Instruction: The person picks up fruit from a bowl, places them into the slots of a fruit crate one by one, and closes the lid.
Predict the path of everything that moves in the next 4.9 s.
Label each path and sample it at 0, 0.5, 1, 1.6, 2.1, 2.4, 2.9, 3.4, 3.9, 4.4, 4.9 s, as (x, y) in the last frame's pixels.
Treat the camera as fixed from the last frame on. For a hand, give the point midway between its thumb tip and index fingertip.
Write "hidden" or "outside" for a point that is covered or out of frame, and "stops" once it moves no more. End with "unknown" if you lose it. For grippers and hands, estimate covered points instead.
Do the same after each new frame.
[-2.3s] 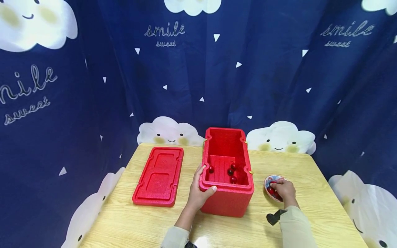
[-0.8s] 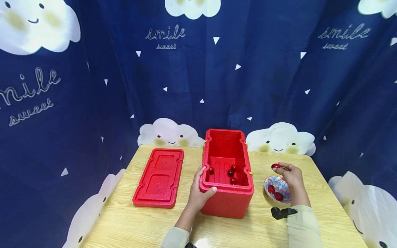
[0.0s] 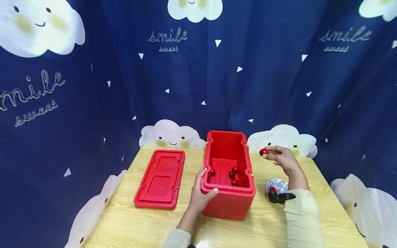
red cherry: (264, 152) (253, 147) (243, 148) (231, 151) (225, 159) (225, 159) (222, 162) stops
right hand: (266, 151) (255, 147) (245, 148) (233, 152) (227, 158) (228, 158) (235, 157) (252, 158) (267, 165) (274, 177) (278, 184)

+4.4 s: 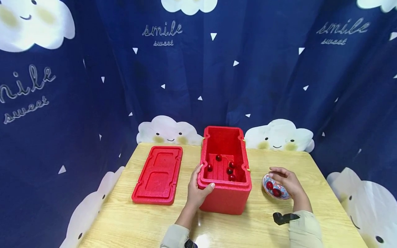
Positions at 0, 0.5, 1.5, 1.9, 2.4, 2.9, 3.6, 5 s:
red cherry: (269, 185) (269, 185) (269, 182) (268, 181) (270, 178) (271, 177) (268, 172) (248, 142)
right hand: (271, 171) (275, 179) (271, 183) (270, 181) (273, 178) (274, 176) (271, 170) (251, 142)

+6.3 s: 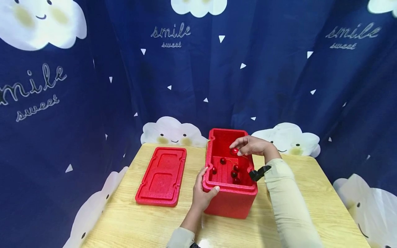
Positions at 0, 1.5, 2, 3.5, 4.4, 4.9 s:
right hand: (236, 151) (235, 154) (245, 157) (275, 175) (285, 187) (283, 187)

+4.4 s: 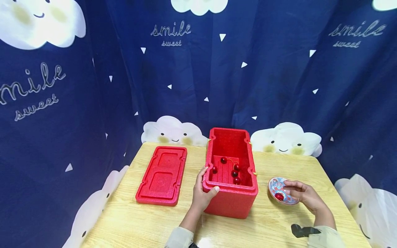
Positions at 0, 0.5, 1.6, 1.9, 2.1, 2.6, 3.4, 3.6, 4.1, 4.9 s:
red cherry: (279, 196) (279, 196) (275, 192) (274, 189) (274, 189) (274, 188) (279, 184) (279, 182) (275, 173) (263, 155)
right hand: (286, 188) (284, 188) (277, 186) (277, 188) (277, 189) (276, 189) (280, 185) (279, 181) (276, 172) (265, 156)

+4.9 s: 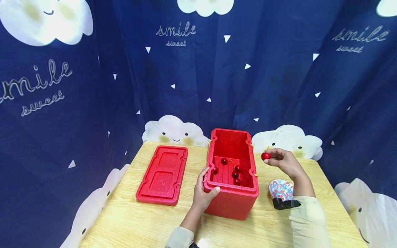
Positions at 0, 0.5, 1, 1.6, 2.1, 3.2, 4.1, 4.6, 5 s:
red cherry: (265, 156) (255, 152) (247, 152) (240, 152) (233, 157) hidden hidden hidden hidden
left hand: (216, 177) (215, 177) (215, 177) (216, 178) (216, 178) (213, 180) (188, 185) (172, 183) (163, 181)
right hand: (267, 157) (256, 153) (247, 153) (240, 155) (236, 158) (237, 158) (228, 165) (220, 160) (202, 166)

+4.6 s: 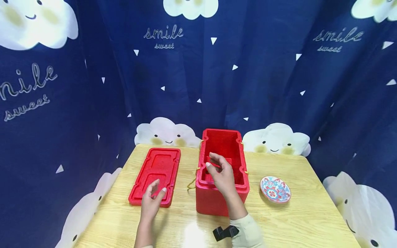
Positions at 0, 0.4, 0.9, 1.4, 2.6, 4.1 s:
left hand: (164, 184) (155, 183) (147, 183) (141, 183) (134, 183) (127, 184)
right hand: (209, 159) (192, 165) (179, 172) (175, 179) (178, 190) (176, 190)

